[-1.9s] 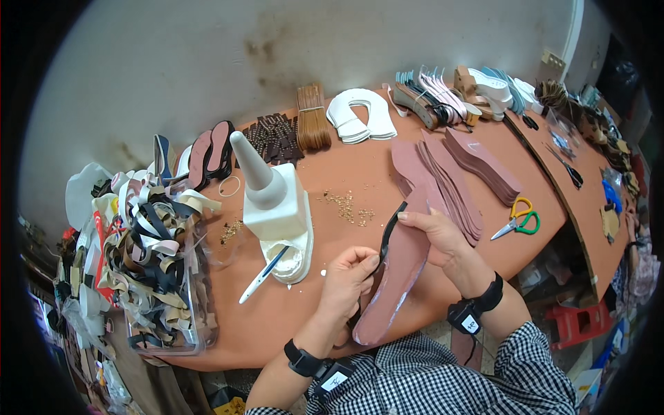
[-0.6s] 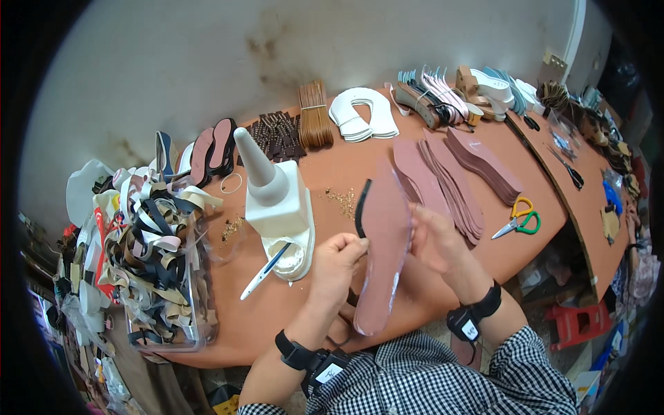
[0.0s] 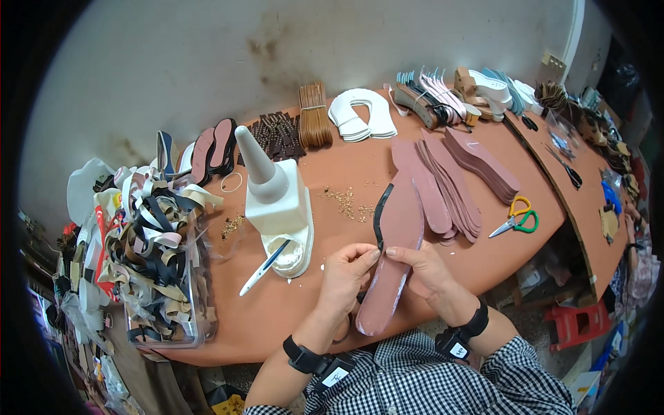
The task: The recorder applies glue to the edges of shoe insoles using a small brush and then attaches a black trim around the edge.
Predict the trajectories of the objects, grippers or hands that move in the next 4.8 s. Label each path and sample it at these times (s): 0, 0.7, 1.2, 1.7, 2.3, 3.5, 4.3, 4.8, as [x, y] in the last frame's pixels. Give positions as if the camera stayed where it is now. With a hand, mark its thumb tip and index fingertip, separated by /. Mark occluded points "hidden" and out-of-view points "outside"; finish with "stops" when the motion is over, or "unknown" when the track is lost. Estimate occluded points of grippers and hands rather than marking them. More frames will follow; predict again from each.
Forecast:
pink insole with glued edge: [395, 249] [394, 250] [405, 245] [407, 244] [402, 244] [398, 239] [407, 230] [418, 227]
black trim strip: [379, 254] [377, 260] [387, 264] [388, 265] [385, 259] [379, 263] [376, 268] [378, 272]
left hand: [375, 250]/[379, 251] [378, 256]/[377, 264] [380, 265]/[385, 263] [385, 267]/[388, 267] [383, 260]/[383, 267] [378, 268]/[378, 271] [370, 268]/[376, 269] [371, 274]/[377, 278]
right hand: [392, 249]/[388, 240] [389, 255]/[385, 244] [397, 248]/[397, 234] [397, 246]/[400, 226] [393, 254]/[388, 247] [391, 243]/[387, 234] [393, 242]/[390, 229] [402, 237]/[400, 222]

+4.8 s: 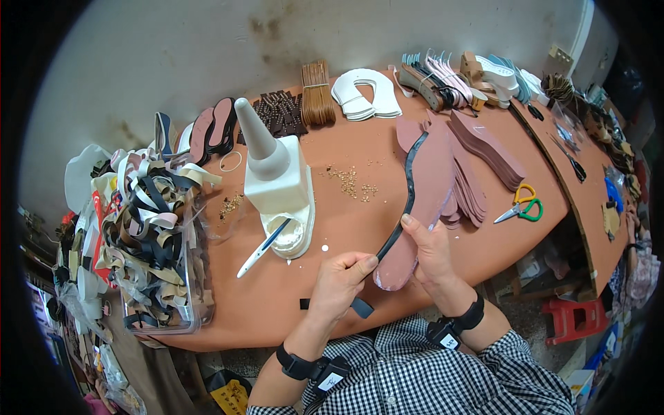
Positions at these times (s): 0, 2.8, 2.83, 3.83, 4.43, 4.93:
pink insole with glued edge: [423, 207] [444, 201] [444, 201] [419, 210] [400, 250] [399, 281]
black trim strip: [381, 254] [381, 241] [382, 241] [356, 229] [375, 243] [362, 252]
left hand: [374, 256]/[380, 261] [356, 252]/[369, 257] [358, 252]/[370, 257] [351, 240]/[358, 244] [362, 254]/[363, 256] [337, 259]/[340, 256]
right hand: [407, 218]/[405, 202] [430, 202]/[429, 194] [430, 202]/[429, 194] [407, 219]/[397, 221] [389, 261]/[387, 245] [379, 271]/[378, 269]

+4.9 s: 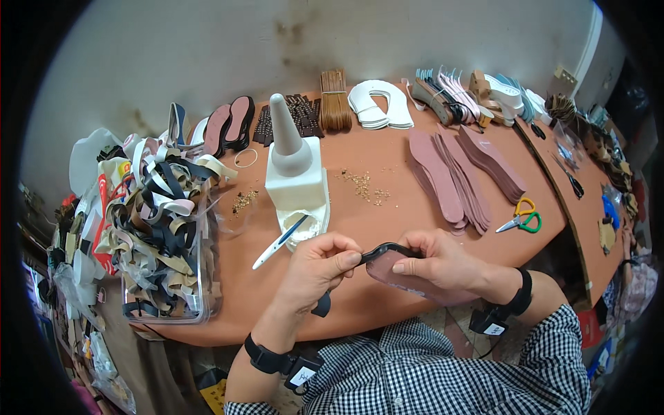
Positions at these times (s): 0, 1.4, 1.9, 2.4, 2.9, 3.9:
pink insole with glued edge: [413, 276] [421, 279] [421, 276] [411, 271] [408, 264] [402, 259]
black trim strip: [380, 248] [390, 232] [396, 223] [393, 213] [401, 203] [399, 189]
left hand: [358, 252]/[359, 250] [353, 244]/[360, 243] [353, 237]/[363, 234] [361, 230]/[368, 228] [374, 224]/[378, 226] [375, 219]/[382, 222]
right hand: [395, 266]/[393, 265] [404, 248]/[402, 245] [403, 241]/[403, 239] [401, 236]/[399, 230] [407, 226]/[406, 222] [406, 212]/[406, 211]

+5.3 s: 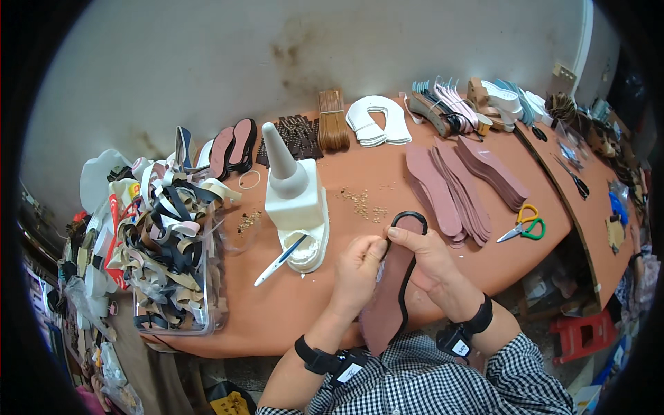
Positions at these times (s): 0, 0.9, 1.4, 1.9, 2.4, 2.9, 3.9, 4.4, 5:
pink insole with glued edge: [391, 282] [395, 281] [401, 267] [400, 270] [398, 264] [407, 261] [406, 255] [409, 257] [417, 255]
black trim strip: [410, 214] [420, 207] [430, 190] [434, 193] [433, 187] [448, 185] [453, 181] [459, 184] [466, 185]
left hand: [379, 242]/[384, 248] [390, 253]/[387, 258] [386, 246]/[389, 247] [389, 257]/[388, 255] [387, 252]/[383, 256] [380, 257]/[380, 256] [380, 256]/[378, 260] [374, 265]/[377, 267] [381, 268]/[384, 271]
right hand: [395, 230]/[393, 229] [406, 220]/[407, 220] [405, 224]/[404, 225] [411, 222]/[410, 223] [397, 237]/[397, 231] [407, 232]/[405, 228] [401, 245]/[396, 234] [404, 243]/[402, 234] [413, 237]/[408, 234]

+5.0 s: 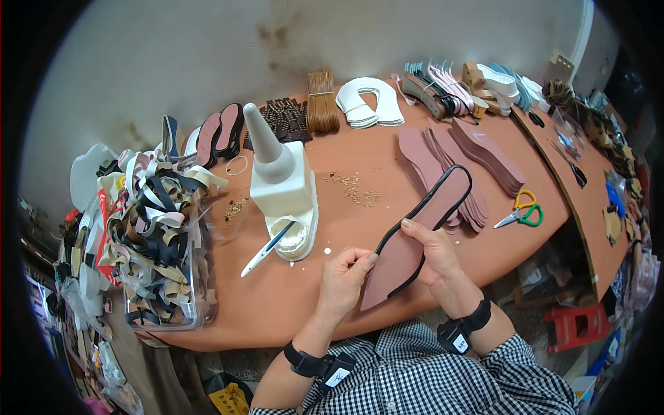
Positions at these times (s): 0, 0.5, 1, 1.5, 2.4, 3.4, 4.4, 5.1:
pink insole with glued edge: [411, 241] [426, 237] [433, 237] [434, 227] [450, 205] [430, 229] [415, 241] [372, 272]
black trim strip: [463, 167] [482, 174] [490, 178] [491, 178] [505, 164] [496, 176] [477, 191] [431, 251]
left hand: [373, 255]/[376, 258] [378, 257]/[382, 259] [377, 259]/[382, 261] [381, 249]/[383, 253] [384, 236]/[390, 239] [381, 245]/[382, 251] [374, 262]/[373, 270] [313, 278]/[312, 280]
right hand: [407, 222]/[401, 218] [420, 220]/[416, 216] [425, 221]/[420, 217] unknown

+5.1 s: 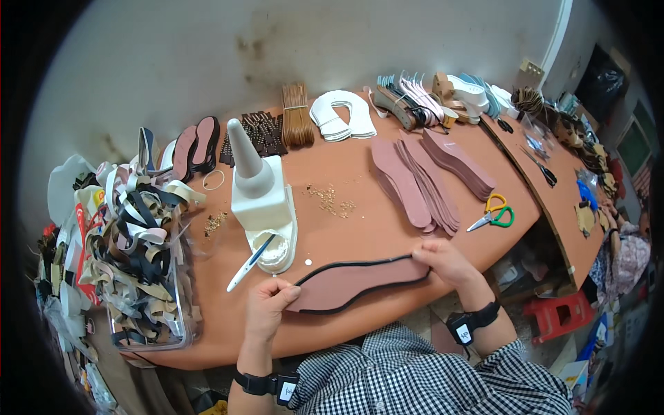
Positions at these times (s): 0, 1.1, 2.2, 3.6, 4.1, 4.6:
pink insole with glued edge: [355, 280] [368, 245] [463, 171] [496, 165] stops
black trim strip: [410, 256] [390, 320] [468, 229] [512, 199] stops
plain pink insole: [434, 181] [434, 181] [434, 181] [434, 181] [443, 181] [416, 187]
left hand: [297, 290]/[296, 292] [367, 249]/[365, 261] [329, 270]/[327, 265] unknown
right hand: [416, 252]/[409, 259] [402, 286]/[396, 291] [479, 215]/[474, 206] [482, 226]/[483, 221] [430, 188]/[444, 185] [410, 197]/[409, 190]

